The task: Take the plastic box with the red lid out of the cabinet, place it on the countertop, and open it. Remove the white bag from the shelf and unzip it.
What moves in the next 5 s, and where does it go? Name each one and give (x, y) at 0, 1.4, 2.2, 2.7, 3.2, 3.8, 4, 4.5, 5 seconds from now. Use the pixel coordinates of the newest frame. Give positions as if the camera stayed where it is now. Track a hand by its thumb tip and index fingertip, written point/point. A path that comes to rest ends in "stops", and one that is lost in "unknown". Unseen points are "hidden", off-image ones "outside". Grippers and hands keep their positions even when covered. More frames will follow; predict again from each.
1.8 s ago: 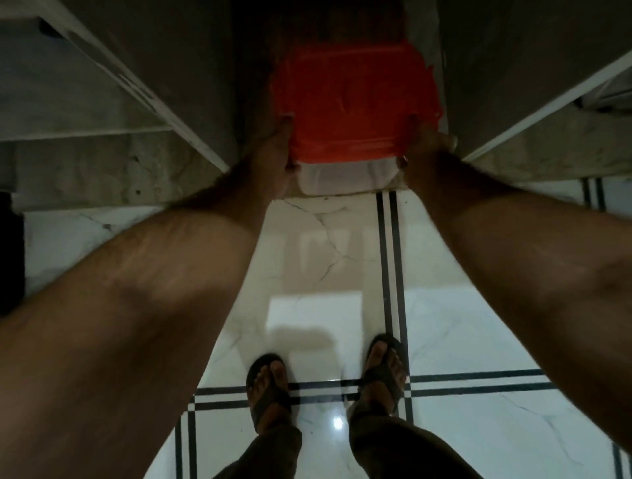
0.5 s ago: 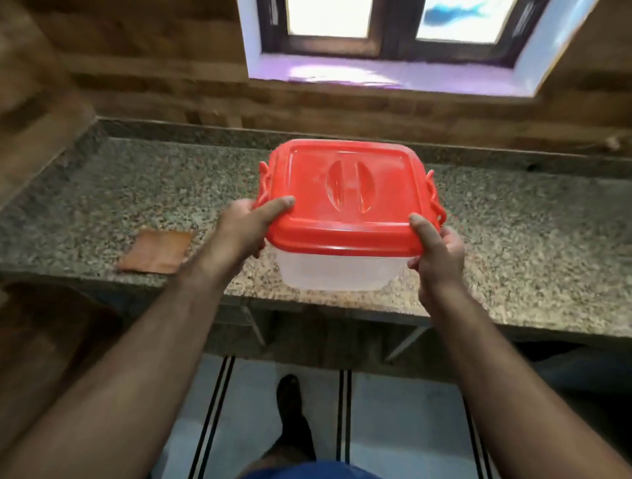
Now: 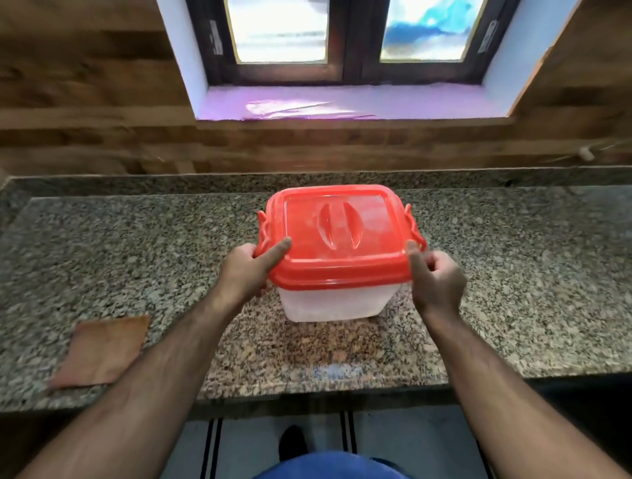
translucent plastic box: (338, 294) (334, 249) stops
red plastic lid: (340, 232) (338, 238) (346, 172) (423, 131) (433, 233) (427, 273) (405, 298) stops
left hand: (287, 237)/(275, 260) (249, 233)/(261, 236) (232, 189)/(242, 192) (358, 262)/(312, 283) (361, 268)/(310, 286) (357, 263)/(309, 284) (359, 258)/(311, 275) (211, 170)/(196, 194) outside
right hand: (417, 242)/(416, 266) (424, 208)/(408, 236) (406, 171)/(419, 156) (440, 154)/(469, 140) (423, 258)/(427, 240) (402, 325)/(408, 310) (426, 273)/(427, 276) (274, 146)/(292, 157) outside

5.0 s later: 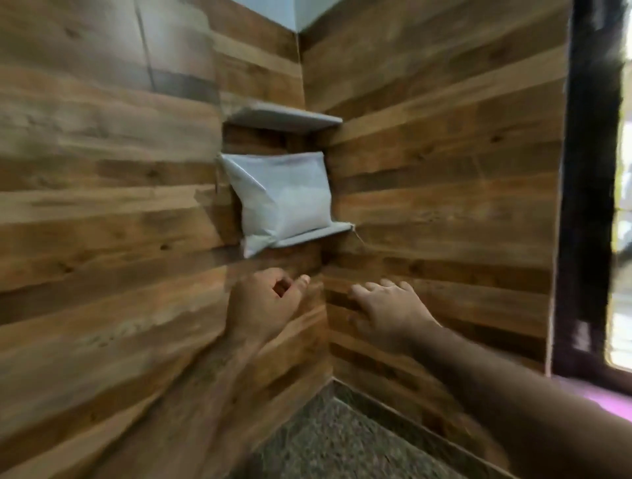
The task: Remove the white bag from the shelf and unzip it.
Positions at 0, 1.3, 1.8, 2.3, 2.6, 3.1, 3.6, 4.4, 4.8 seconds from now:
white zippered mesh bag: (281, 200) (312, 204) outside outside outside outside outside outside outside
left hand: (306, 275)/(290, 294) (262, 133)/(246, 156) outside outside outside outside outside outside outside
right hand: (347, 310)/(345, 291) (347, 144)/(341, 149) (482, 429)/(479, 443) outside outside outside outside outside outside

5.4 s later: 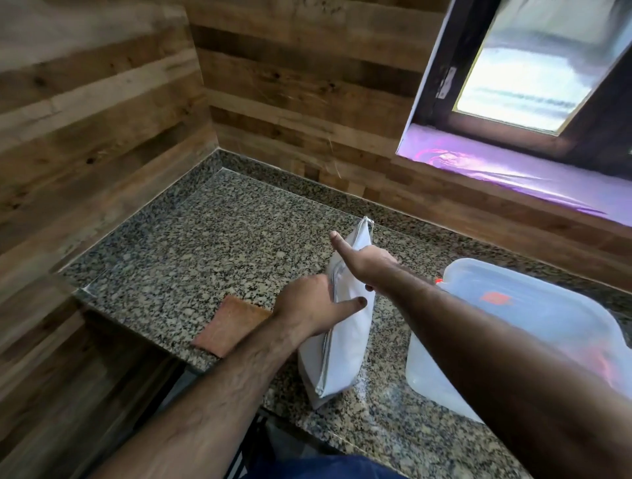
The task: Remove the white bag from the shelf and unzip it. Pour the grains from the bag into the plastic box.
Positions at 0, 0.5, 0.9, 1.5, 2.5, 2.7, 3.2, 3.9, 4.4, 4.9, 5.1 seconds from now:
white zippered mesh bag: (341, 321) (338, 316) (339, 313) (341, 321) (358, 237) (382, 204) (446, 229) (498, 197) (519, 241) (542, 263) (545, 267)
left hand: (362, 298)/(329, 299) (334, 278)/(320, 309) (312, 276)/(304, 294) (346, 299)/(345, 315) (319, 173)/(326, 190) (322, 99)/(345, 125) (343, 143)/(342, 148) (411, 49)/(404, 72) (489, 78)/(500, 104) (563, 81)/(567, 112) (580, 88)/(585, 122)
right hand: (332, 232)/(356, 273) (355, 266)/(355, 283) (347, 300)/(353, 310) (329, 260)/(351, 282) (366, 153)/(400, 193) (385, 85)/(426, 131) (464, 65)/(486, 112) (599, 132)/outside (608, 209)/(587, 253) (616, 243)/(627, 297) (627, 259)/(626, 307)

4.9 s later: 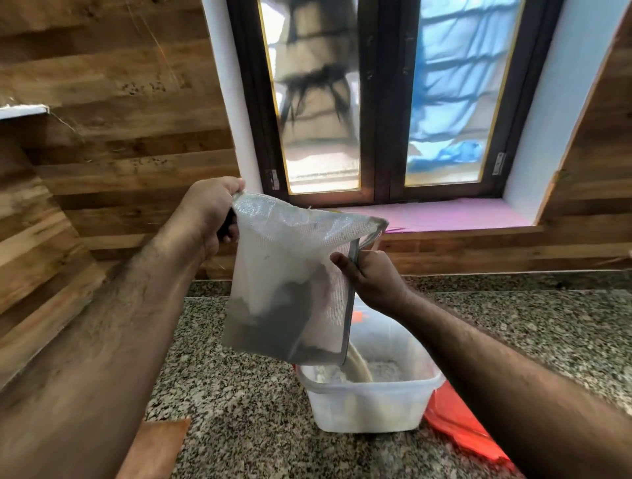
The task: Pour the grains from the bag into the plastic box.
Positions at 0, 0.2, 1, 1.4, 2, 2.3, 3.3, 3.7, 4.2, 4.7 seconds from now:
white zippered mesh bag: (294, 279) (299, 281) (320, 288) (324, 292) (340, 296) (329, 306) (340, 312) (352, 307) (366, 304) (358, 304)
left hand: (244, 183)/(253, 196) (256, 183)/(264, 198) (310, 183)/(304, 197) (326, 190)/(318, 205) (364, 207)/(352, 220) (365, 212)/(345, 236) (248, 279)/(254, 309) (266, 251)/(260, 290) (290, 232)/(276, 261) (257, 234)/(271, 248)
right hand: (330, 252)/(360, 281) (341, 259)/(368, 287) (369, 279)/(372, 294) (399, 286)/(412, 277) (352, 258)/(370, 233) (354, 254)/(358, 254) (407, 256)/(390, 267) (439, 259)/(419, 282) (476, 275)/(436, 288) (462, 282)/(434, 292)

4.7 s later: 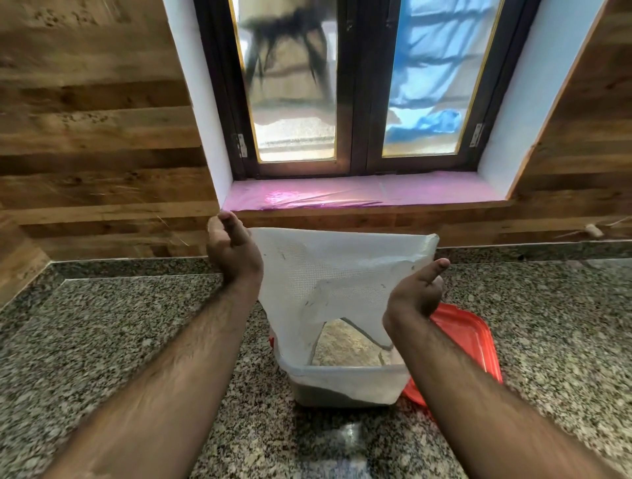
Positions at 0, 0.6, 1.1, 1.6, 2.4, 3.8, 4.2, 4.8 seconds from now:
white zippered mesh bag: (338, 286) (336, 289) (334, 292) (339, 293) (344, 291) (345, 299) (347, 308) (338, 295)
left hand: (221, 211)/(240, 225) (228, 231)/(250, 239) (242, 226)/(263, 232) (227, 230)/(259, 237) (251, 227)/(238, 199) (256, 255)/(263, 195) (311, 259)/(297, 231) (308, 236)/(272, 239)
right hand: (445, 260)/(414, 270) (452, 254)/(413, 260) (403, 226)/(430, 214) (345, 239)/(360, 246) (361, 236)/(375, 241) (367, 238)/(379, 246) (353, 245)/(367, 250) (384, 241)/(408, 250)

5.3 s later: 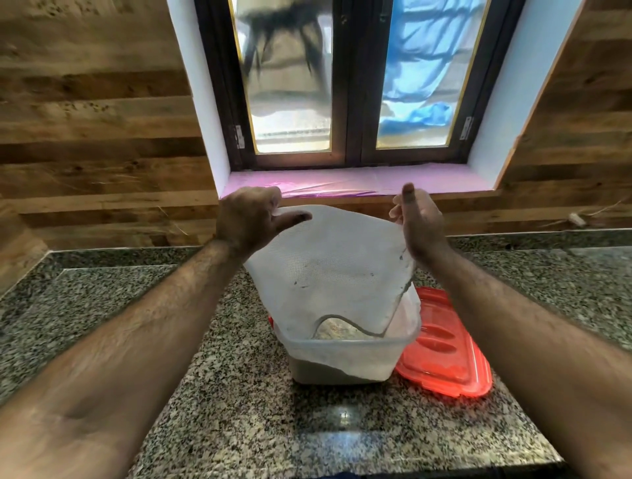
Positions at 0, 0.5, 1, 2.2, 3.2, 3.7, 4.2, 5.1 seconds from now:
white zippered mesh bag: (334, 272) (329, 275) (327, 268) (332, 270) (334, 268) (331, 264) (308, 238) (318, 244)
left hand: (307, 213)/(271, 216) (357, 243)/(323, 231) (350, 221)/(316, 218) (356, 222)/(327, 202) (313, 234)/(287, 192) (319, 232)/(280, 234) (276, 201)/(249, 215) (300, 209)/(268, 214)
right hand: (409, 185)/(394, 209) (425, 171)/(399, 190) (417, 225)/(379, 237) (379, 207)/(381, 210) (377, 204)/(381, 203) (391, 200)/(407, 177) (393, 260)/(381, 258) (365, 288)/(358, 288)

